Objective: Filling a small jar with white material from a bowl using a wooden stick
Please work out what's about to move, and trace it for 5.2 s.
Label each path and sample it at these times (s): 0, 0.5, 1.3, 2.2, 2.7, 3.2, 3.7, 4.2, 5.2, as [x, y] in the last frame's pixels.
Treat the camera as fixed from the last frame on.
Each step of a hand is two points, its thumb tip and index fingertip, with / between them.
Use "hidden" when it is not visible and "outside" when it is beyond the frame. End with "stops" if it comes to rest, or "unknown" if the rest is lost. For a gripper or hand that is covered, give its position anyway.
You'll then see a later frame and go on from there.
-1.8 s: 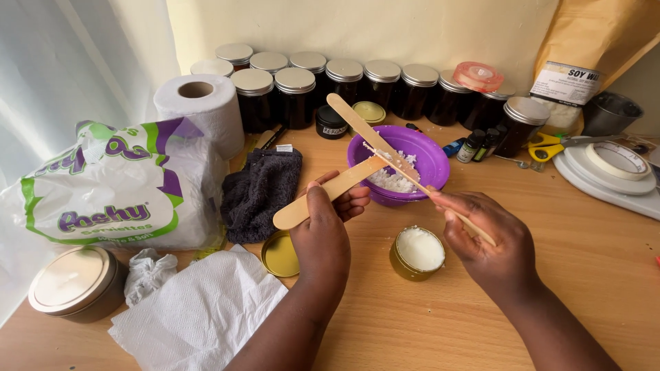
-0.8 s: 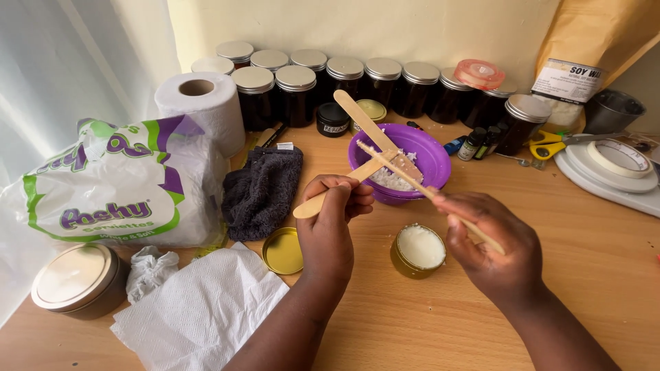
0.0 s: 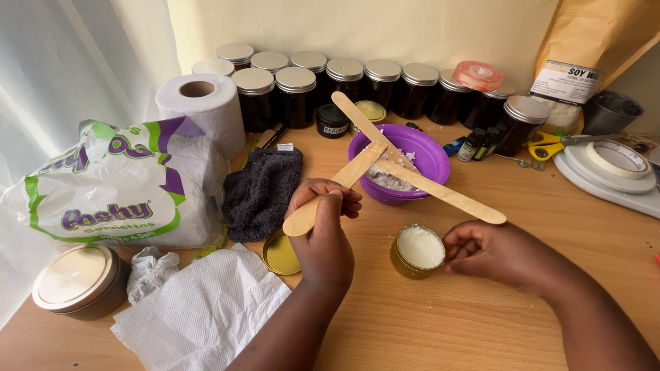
wooden craft stick: [334, 189] [335, 189] [355, 189] [375, 197] [354, 187] [362, 189] [353, 190] [357, 191] [368, 186]
wide wooden craft stick: [439, 192] [439, 192] [439, 192] [441, 154] [471, 182] [452, 183] [446, 188] [460, 178] [514, 131]
left hand: [334, 194]/[338, 201] [337, 196]/[337, 201] [359, 196]/[367, 201] [366, 204]/[372, 201] [349, 193]/[353, 184] [356, 197]/[366, 183] [347, 195]/[358, 180] [348, 197]/[358, 184] [424, 283]/[406, 234]
right hand: [451, 268]/[440, 255] [487, 239]/[489, 243] [437, 148]/[430, 148] [466, 181]/[458, 186] [501, 196]/[495, 193] [486, 202]/[476, 197] [470, 204]/[463, 201] [469, 199]/[471, 189] [571, 166]/[582, 162]

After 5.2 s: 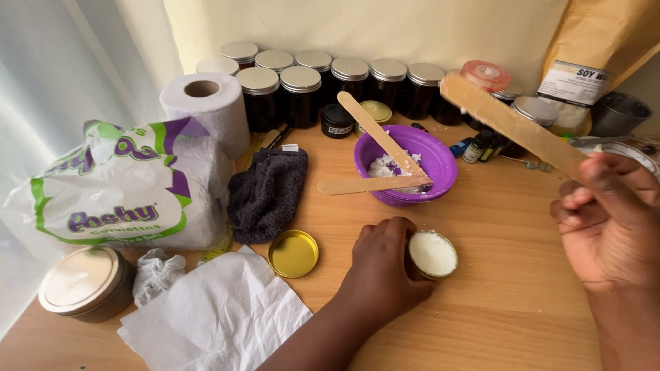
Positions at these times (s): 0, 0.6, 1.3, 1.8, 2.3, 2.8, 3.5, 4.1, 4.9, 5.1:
wide wooden craft stick: [526, 132] [558, 213] [566, 219] [561, 229] [532, 220] [530, 223] [548, 225] [512, 221] [504, 220] [506, 218]
small gold jar of white material: [430, 257] [435, 260] [437, 266] [437, 266] [438, 265] [444, 270] [441, 266] [441, 266] [437, 261] [438, 260]
left hand: [432, 285]/[414, 236] [435, 293]/[424, 217] [441, 303]/[437, 247] [442, 303]/[436, 250] [442, 306]/[439, 249] [452, 319]/[441, 252] [448, 307]/[440, 247] [452, 308]/[435, 247] [451, 303]/[436, 237] [451, 301]/[437, 236]
right hand: [585, 168]/[596, 164] outside/[616, 179] [659, 173]/[613, 171] [638, 199]/[601, 200] [577, 182]/[552, 183] [557, 189]/[529, 188] [583, 194]/[554, 201] [549, 176]/[537, 186] [531, 186]/[511, 191] [531, 185]/[509, 191]

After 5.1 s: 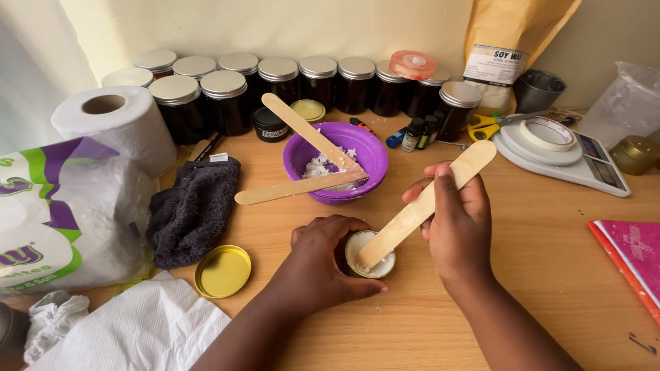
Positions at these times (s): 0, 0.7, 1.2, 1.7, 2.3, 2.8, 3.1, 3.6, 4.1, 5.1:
wide wooden craft stick: [426, 204] [429, 198] [437, 198] [447, 188] [438, 191] [437, 190] [440, 192] [443, 217] [453, 193] [452, 203]
left hand: [384, 295]/[369, 230] [383, 289]/[369, 228] [380, 289]/[370, 230] [379, 287]/[370, 231] [383, 287]/[369, 230] [384, 289]/[367, 231] [386, 299]/[366, 213] [378, 286]/[370, 238] stops
right hand: [444, 169]/[428, 176] [435, 171]/[423, 174] [461, 164]/[440, 163] [451, 160]/[443, 154] [435, 165]/[431, 163] [444, 164]/[430, 160] [458, 160]/[449, 161] [450, 209]/[444, 198] [476, 168]/[468, 172] [461, 180]/[448, 186]

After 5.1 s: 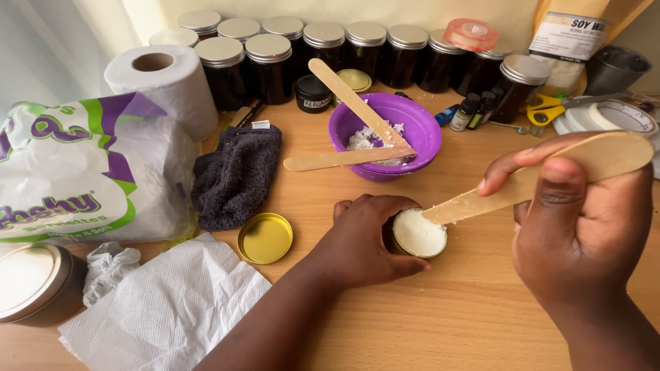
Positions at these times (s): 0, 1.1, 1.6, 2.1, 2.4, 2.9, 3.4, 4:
wide wooden craft stick: [538, 180] [515, 168] [487, 188] [512, 181] [523, 171] [519, 174] [514, 199] [487, 190]
left hand: [428, 270]/[421, 217] [428, 273]/[425, 221] [428, 272]/[424, 226] [429, 281]/[413, 189] [424, 277]/[418, 194] [425, 276]/[414, 205] [418, 266]/[420, 212] [409, 265]/[414, 190]
right hand: [559, 153]/[531, 162] [559, 125]/[538, 137] [537, 143]/[519, 155] [575, 133]/[544, 143] [573, 129]/[546, 139] [555, 142]/[531, 152] [539, 181]/[524, 180] [541, 146]/[520, 160]

